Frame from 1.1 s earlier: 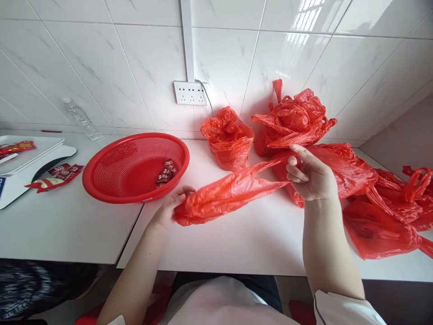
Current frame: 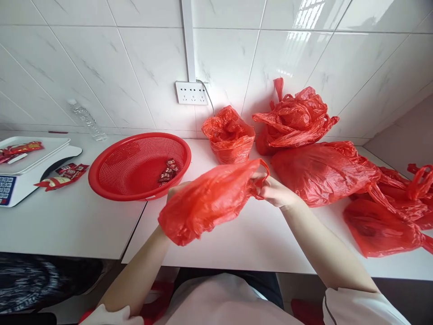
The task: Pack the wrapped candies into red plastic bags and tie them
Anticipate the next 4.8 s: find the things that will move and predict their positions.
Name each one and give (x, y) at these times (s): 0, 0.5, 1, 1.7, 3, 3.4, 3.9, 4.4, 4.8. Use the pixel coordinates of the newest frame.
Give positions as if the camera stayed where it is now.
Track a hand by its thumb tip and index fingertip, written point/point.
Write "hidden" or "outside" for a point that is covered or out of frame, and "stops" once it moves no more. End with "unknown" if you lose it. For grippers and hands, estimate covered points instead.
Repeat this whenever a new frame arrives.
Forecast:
red plastic carrier bag: (208, 200) (228, 216) (229, 180) (222, 192) (217, 195) (215, 195) (219, 197) stops
right hand: (258, 188)/(250, 190) (266, 210)/(268, 210) (284, 183)/(278, 194) (228, 200)/(217, 193) (241, 203)/(225, 183) (233, 190)/(227, 187) (253, 187)/(251, 187) stops

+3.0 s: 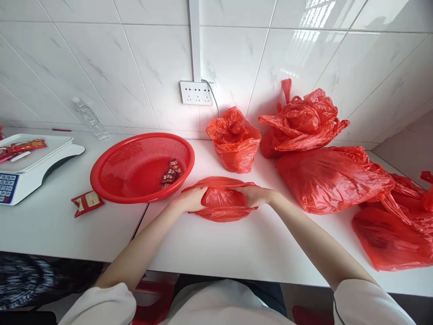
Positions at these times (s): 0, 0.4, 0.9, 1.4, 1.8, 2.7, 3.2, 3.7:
handful of wrapped candies: (172, 172) (172, 172) (169, 174) (176, 173) (177, 170) (225, 190) (226, 190) (221, 194)
left hand: (211, 207)/(211, 196) (182, 177)/(188, 159) (161, 194)/(180, 168) (176, 186)/(186, 179) (174, 178)/(181, 175) (231, 197)/(229, 188) (218, 205)/(223, 184) (220, 212)/(221, 185)
right hand: (245, 208)/(228, 186) (239, 195)/(232, 192) (259, 192)/(256, 192) (260, 192)/(257, 189) (260, 193)/(257, 191) (250, 200)/(244, 201) (249, 199)/(249, 179) (232, 194)/(227, 179)

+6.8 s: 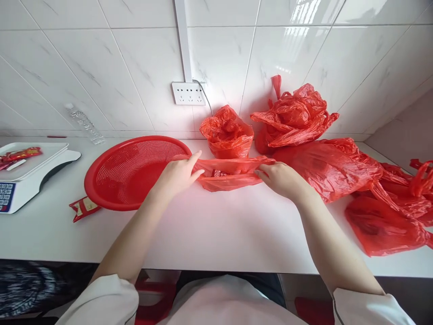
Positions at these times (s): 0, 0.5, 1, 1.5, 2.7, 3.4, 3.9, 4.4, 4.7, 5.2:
red plastic carrier bag: (229, 174) (221, 174) (223, 176) (209, 209) (208, 200) (211, 196) (218, 194) (224, 192) (233, 203) (234, 205)
left hand: (202, 172)/(201, 152) (180, 167)/(184, 168) (172, 150)/(181, 149) (237, 165)/(232, 180) (226, 169)/(228, 177) (212, 178)/(219, 172) (224, 188)/(231, 165) (198, 194)/(205, 185) (219, 218)/(219, 186) (227, 205)/(225, 204)
right hand: (257, 172)/(259, 177) (273, 169)/(272, 168) (294, 136)/(289, 136) (229, 165)/(218, 154) (232, 159)/(222, 164) (225, 170)/(222, 170) (234, 163)/(231, 165) (261, 175)/(259, 176) (254, 185)/(254, 175) (240, 204)/(240, 207)

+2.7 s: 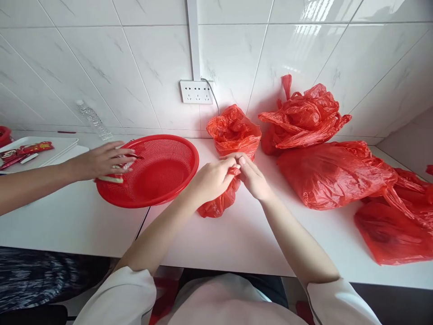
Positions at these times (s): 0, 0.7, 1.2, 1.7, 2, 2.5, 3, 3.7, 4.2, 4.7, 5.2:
red plastic carrier bag: (219, 199) (220, 195) (228, 193) (232, 192) (240, 203) (240, 205) (283, 219) (398, 212) (402, 219) stops
red bag stuffed with bags: (234, 133) (234, 133) (234, 133) (234, 133) (234, 133) (234, 133) (234, 133) (234, 135) (229, 164) (229, 167) (220, 133)
red plastic carrier bag: hidden hidden hidden hidden hidden hidden hidden hidden hidden (230, 154) (287, 114)
left hand: (235, 169)/(236, 177) (219, 177)/(226, 171) (231, 187)/(239, 164) (204, 192)/(211, 183) (225, 217)/(226, 185) (232, 204)/(230, 203) (241, 199)/(244, 191) (240, 162)/(237, 146) (244, 188)/(235, 172) (245, 194)/(241, 177) (234, 151)/(232, 128)
right hand: (241, 158)/(230, 163) (233, 169)/(229, 169) (242, 162)/(239, 164) (268, 175)/(266, 177) (261, 186)/(261, 176) (246, 204)/(246, 207) (300, 214)/(290, 196) (357, 212)/(358, 201) (306, 168)/(297, 160) (237, 160)/(236, 162) (298, 129)/(298, 136)

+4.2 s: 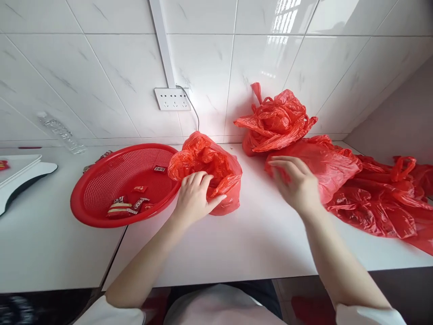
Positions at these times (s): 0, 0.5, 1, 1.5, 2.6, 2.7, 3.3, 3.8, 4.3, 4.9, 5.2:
red bag stuffed with bags: (208, 172) (210, 175) (199, 142) (200, 145) stops
red plastic carrier bag: hidden (209, 162) (248, 125) (220, 193) (224, 212) (228, 200) (215, 208) (216, 212) (198, 222) stops
handful of wrapped candies: (124, 208) (124, 208) (124, 208) (124, 208) (124, 208) (124, 208) (124, 208) (124, 208) (124, 208) (124, 208) (112, 212)
left hand: (223, 196)/(215, 181) (227, 201)/(222, 184) (212, 159)/(208, 136) (217, 188)/(224, 186) unknown
right hand: (278, 172)/(269, 165) (217, 167)/(217, 170) (261, 138)/(265, 143) (225, 190)/(228, 171) (259, 189)/(246, 179) (265, 184)/(253, 175) (221, 208)/(215, 213) (224, 214)/(217, 210) (208, 199)/(199, 196) (126, 185)/(137, 170) (104, 227)/(112, 208)

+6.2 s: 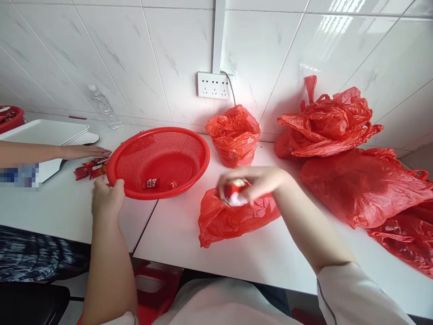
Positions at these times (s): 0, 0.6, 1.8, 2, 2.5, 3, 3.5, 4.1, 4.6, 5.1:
red plastic carrier bag: (234, 215) (234, 201) (244, 193) (241, 192) (232, 192) (244, 188) (270, 178) (254, 204) (260, 206) (252, 206)
red plastic colander basket: (159, 162) (171, 154) stops
handful of wrapped candies: (236, 191) (229, 197) (240, 190) (240, 190) (240, 190) hidden hidden hidden hidden hidden
couple of small wrapped candies: (160, 183) (170, 183) (230, 189) hidden hidden hidden hidden hidden hidden hidden
left hand: (125, 180)/(108, 176) (181, 194)/(174, 174) (241, 196)/(239, 180) (223, 201)/(215, 181) (202, 189)/(198, 191) (205, 155)/(204, 154) (245, 145)/(238, 112) (275, 164)/(271, 173) (264, 155)/(273, 169) (268, 189)/(274, 193)
right hand: (237, 202)/(225, 201) (233, 200)/(217, 192) (277, 185)/(274, 178) (276, 184)/(278, 175) (264, 188)/(259, 182) (293, 162)/(287, 157) (311, 158)/(356, 113) (276, 162)/(267, 153) (287, 169)/(285, 164) (275, 164)/(255, 158)

